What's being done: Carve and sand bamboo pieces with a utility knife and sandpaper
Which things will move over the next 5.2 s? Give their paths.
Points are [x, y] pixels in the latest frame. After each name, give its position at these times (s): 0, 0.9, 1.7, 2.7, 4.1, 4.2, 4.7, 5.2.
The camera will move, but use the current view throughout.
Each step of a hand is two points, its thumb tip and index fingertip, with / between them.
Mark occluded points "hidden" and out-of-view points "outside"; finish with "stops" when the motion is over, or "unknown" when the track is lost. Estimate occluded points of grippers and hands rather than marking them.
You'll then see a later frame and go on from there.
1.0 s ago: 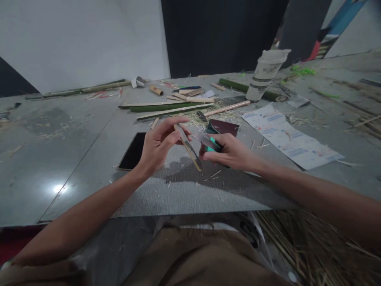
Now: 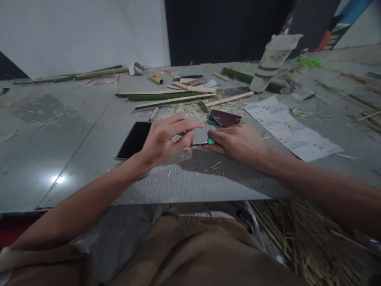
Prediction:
short flat bamboo piece: [190, 146] [190, 143] [193, 139] [191, 135] stops
teal and black utility knife: [210, 142] [207, 149] [213, 126] [207, 136] [206, 138] [206, 138] [202, 147] [202, 146]
left hand: [191, 131]/[205, 130] [191, 129]/[206, 126] [198, 128]/[207, 119] [194, 125]/[202, 121] [192, 124]/[198, 120] [191, 124]/[197, 120] [190, 121]/[197, 117] [193, 129]/[199, 116]
right hand: [202, 146]/[213, 142] [203, 153]/[211, 147] [204, 133]/[211, 128] [199, 140]/[207, 135] [197, 142]/[207, 138] [197, 143]/[207, 139] [198, 152]/[207, 146] [199, 150]/[208, 146]

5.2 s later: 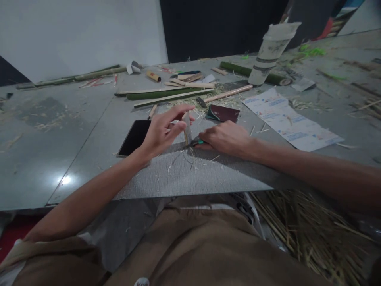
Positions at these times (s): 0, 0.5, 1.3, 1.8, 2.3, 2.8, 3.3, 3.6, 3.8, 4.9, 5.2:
short flat bamboo piece: [187, 129] [173, 120] [184, 140] [185, 141] [184, 139] [172, 129] [188, 128] [191, 125] [190, 125] [188, 134] [188, 134]
teal and black utility knife: [201, 141] [206, 138] [204, 136] [202, 149] [201, 148] [213, 134] [216, 126] [219, 125] [217, 125] [208, 135] [208, 140]
left hand: [189, 123]/[196, 111] [165, 101]/[168, 89] [191, 125]/[192, 120] [195, 132]/[197, 127] [194, 128]/[194, 123] [167, 100]/[168, 105] [183, 120]/[179, 97] [201, 140]/[170, 78] [199, 140]/[176, 85] [189, 133]/[194, 117] [189, 137]/[197, 119]
right hand: [197, 146]/[207, 141] [200, 144]/[210, 136] [197, 142]/[204, 135] [198, 153]/[204, 146] [199, 152]/[206, 147] [200, 148]/[212, 138] [201, 144]/[211, 136] [204, 142]/[215, 135] [203, 143]/[214, 137] [199, 138]/[210, 134] [200, 144]/[211, 138]

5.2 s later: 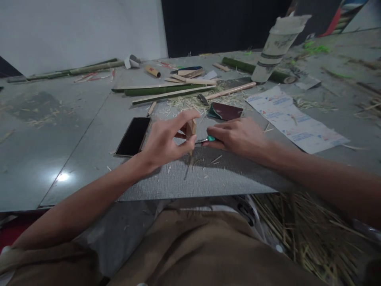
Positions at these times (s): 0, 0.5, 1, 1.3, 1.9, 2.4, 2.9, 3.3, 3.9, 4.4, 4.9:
teal and black utility knife: [211, 139] [206, 147] [213, 136] [216, 131] [214, 131] [213, 132] [207, 141] [214, 130] [210, 135] [209, 140] [209, 138]
left hand: [191, 136]/[201, 118] [189, 135]/[198, 116] [192, 129]/[196, 121] [189, 125]/[197, 121] [191, 124]/[198, 121] [191, 123]/[195, 119] [189, 127]/[194, 122] [188, 124]/[194, 119] stops
right hand: [203, 144]/[213, 137] [202, 151]/[212, 144] [205, 142]/[217, 135] [206, 134]/[219, 131] [205, 135]/[217, 133] [203, 136]/[215, 132] [200, 144]/[211, 140] [204, 134]/[215, 131] [202, 141]/[211, 137] stops

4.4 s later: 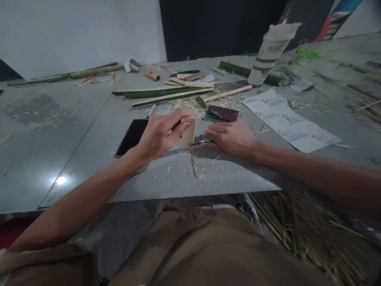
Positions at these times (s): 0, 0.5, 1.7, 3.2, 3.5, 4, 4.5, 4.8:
short flat bamboo piece: [188, 133] [188, 133] [165, 110] [177, 117] [179, 122] [185, 137] stops
teal and black utility knife: [207, 141] [207, 139] [213, 130] [215, 122] [213, 121] [210, 132] stops
left hand: [188, 124]/[192, 121] [188, 122]/[191, 120] [155, 94]/[154, 99] [177, 117]/[188, 114] [167, 105]/[178, 106] [192, 130]/[191, 125] [192, 129]/[192, 134] [191, 125]/[188, 135]
right hand: [200, 145]/[208, 140] [200, 144]/[209, 139] [198, 141]/[210, 132] [196, 132]/[199, 131] [195, 133]/[205, 135] [197, 136]/[208, 137] [198, 139]/[207, 134] [194, 135]/[205, 133]

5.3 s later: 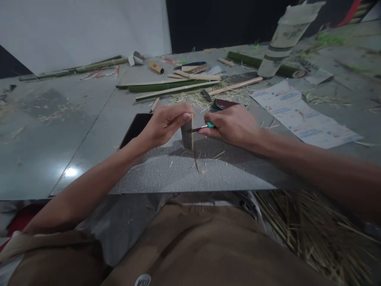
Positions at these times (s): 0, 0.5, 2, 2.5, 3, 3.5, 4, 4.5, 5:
short flat bamboo piece: [188, 133] [187, 132] [188, 132] [187, 131] [179, 123] [180, 120] [190, 128] [194, 136] [197, 136]
teal and black utility knife: [210, 125] [210, 125] [209, 128] [204, 139] [204, 140] [219, 118] [216, 131] [217, 135] [217, 135]
left hand: [194, 115]/[188, 126] [194, 114]/[188, 126] [194, 113]/[186, 125] [194, 113]/[185, 125] [176, 101]/[175, 115] [156, 84]/[167, 102] [192, 117]/[183, 113] [203, 144]/[193, 116] [200, 131]/[195, 113]
right hand: [195, 134]/[207, 126] [195, 131]/[206, 125] [195, 136]/[209, 130] [197, 145]/[208, 138] [197, 147]/[207, 139] [196, 133]/[211, 129] [198, 152]/[203, 147] [204, 161]/[205, 156] [204, 155]/[196, 155]

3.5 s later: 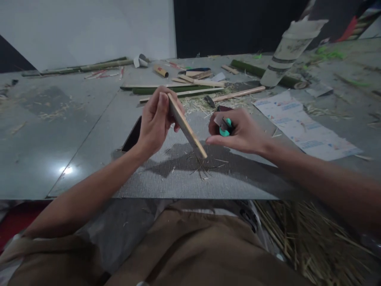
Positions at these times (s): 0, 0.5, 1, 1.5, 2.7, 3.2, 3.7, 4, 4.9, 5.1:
short flat bamboo piece: [186, 127] [197, 135] [200, 144] [203, 144] [196, 140] [198, 139] [198, 137] [198, 134] stops
teal and black utility knife: [225, 127] [222, 140] [223, 144] [222, 144] [211, 137] [210, 136] [204, 149] [207, 143] [204, 146] [211, 136]
left hand: [165, 91]/[174, 108] [200, 125]/[190, 120] [209, 152]/[200, 124] [206, 139]/[202, 121] [198, 131]/[198, 137] [201, 128]/[199, 136] [201, 127]/[200, 133] [201, 124]/[199, 129] [204, 121]/[201, 127] [206, 120]/[200, 127]
right hand: [201, 140]/[216, 137] [204, 160]/[208, 155] [210, 170]/[209, 164] [210, 164]/[200, 163] [210, 128]/[220, 139] [208, 127]/[216, 137] [205, 138]/[215, 144] [209, 134]/[218, 140] [206, 137]/[217, 144] [213, 127]/[218, 135]

